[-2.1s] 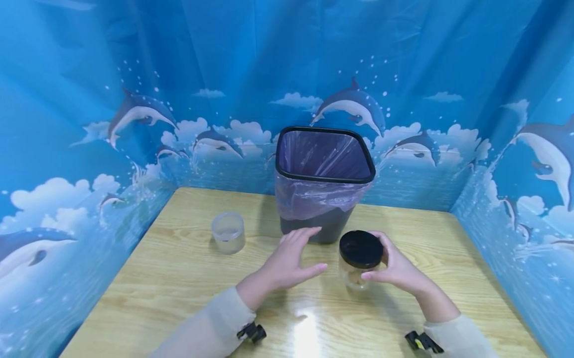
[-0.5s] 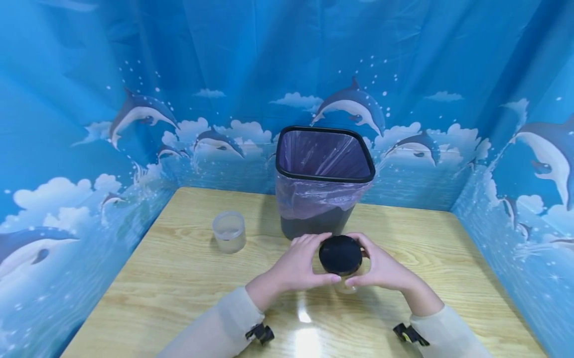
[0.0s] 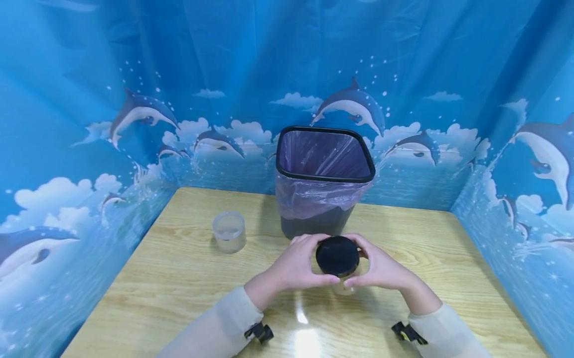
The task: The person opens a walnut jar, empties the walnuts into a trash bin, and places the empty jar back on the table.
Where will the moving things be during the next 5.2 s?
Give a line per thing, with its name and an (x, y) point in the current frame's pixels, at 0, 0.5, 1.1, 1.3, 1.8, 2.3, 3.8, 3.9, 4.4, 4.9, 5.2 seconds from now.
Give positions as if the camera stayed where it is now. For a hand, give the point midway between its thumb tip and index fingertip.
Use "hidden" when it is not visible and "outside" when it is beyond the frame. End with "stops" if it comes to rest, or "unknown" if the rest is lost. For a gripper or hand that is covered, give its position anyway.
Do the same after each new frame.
clear plastic walnut jar: (343, 277) (341, 278) (338, 271) (338, 268) (339, 261) stops
black round jar lid: (337, 256) (335, 255) (329, 248) (327, 245) (323, 241) (322, 243) (315, 250) stops
left hand: (334, 258) (332, 260) (327, 253) (325, 249) (322, 245) (320, 248) (321, 253) (321, 252) (321, 249) (323, 254) (324, 259)

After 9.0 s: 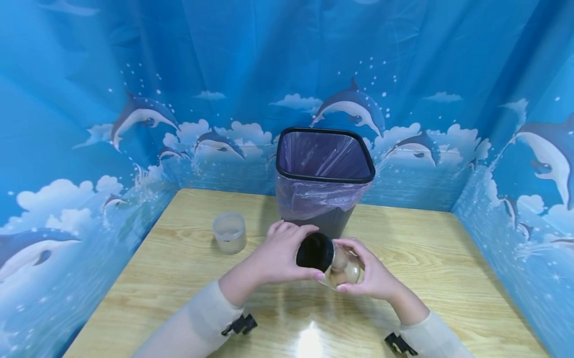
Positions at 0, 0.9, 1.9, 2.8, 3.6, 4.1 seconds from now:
left hand: (320, 252) (320, 263) (321, 257) (317, 261) (315, 257) (309, 255)

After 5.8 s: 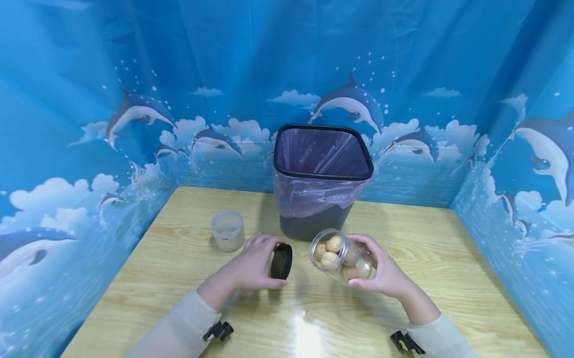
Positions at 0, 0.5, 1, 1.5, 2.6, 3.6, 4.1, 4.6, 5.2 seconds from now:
clear plastic walnut jar: (343, 259) (344, 258) (344, 257) (345, 257) hidden (348, 257) (349, 256) (350, 255) (354, 253)
black round jar lid: (282, 262) (279, 268) (278, 271) (275, 272) (269, 272) stops
left hand: (286, 262) (281, 268) (280, 271) (277, 271) (268, 272) stops

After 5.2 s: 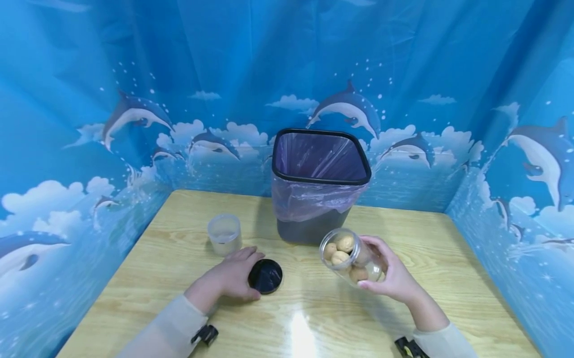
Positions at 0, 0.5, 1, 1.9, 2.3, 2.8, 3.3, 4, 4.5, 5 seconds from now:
clear plastic walnut jar: (352, 258) (354, 255) (358, 251) (368, 242) (373, 237) (382, 231) (390, 224) (393, 215) (394, 210) (394, 203)
left hand: (261, 275) (267, 263) (271, 253) (274, 216) (276, 200) (280, 190) (284, 184) (290, 173) unknown
right hand: (359, 261) (363, 259) (368, 255) (376, 246) (382, 242) (391, 236) (397, 228) (403, 222) (405, 216) (404, 208)

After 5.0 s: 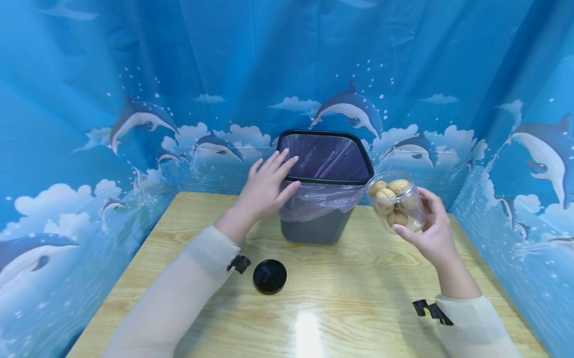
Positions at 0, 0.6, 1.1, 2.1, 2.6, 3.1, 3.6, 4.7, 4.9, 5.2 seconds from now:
clear plastic walnut jar: (396, 202) (395, 192) (397, 177) (391, 156) (386, 151) (383, 150) (380, 149) stops
right hand: (407, 208) (405, 197) (406, 182) (396, 157) (389, 150) (385, 149) (384, 150) (380, 150) stops

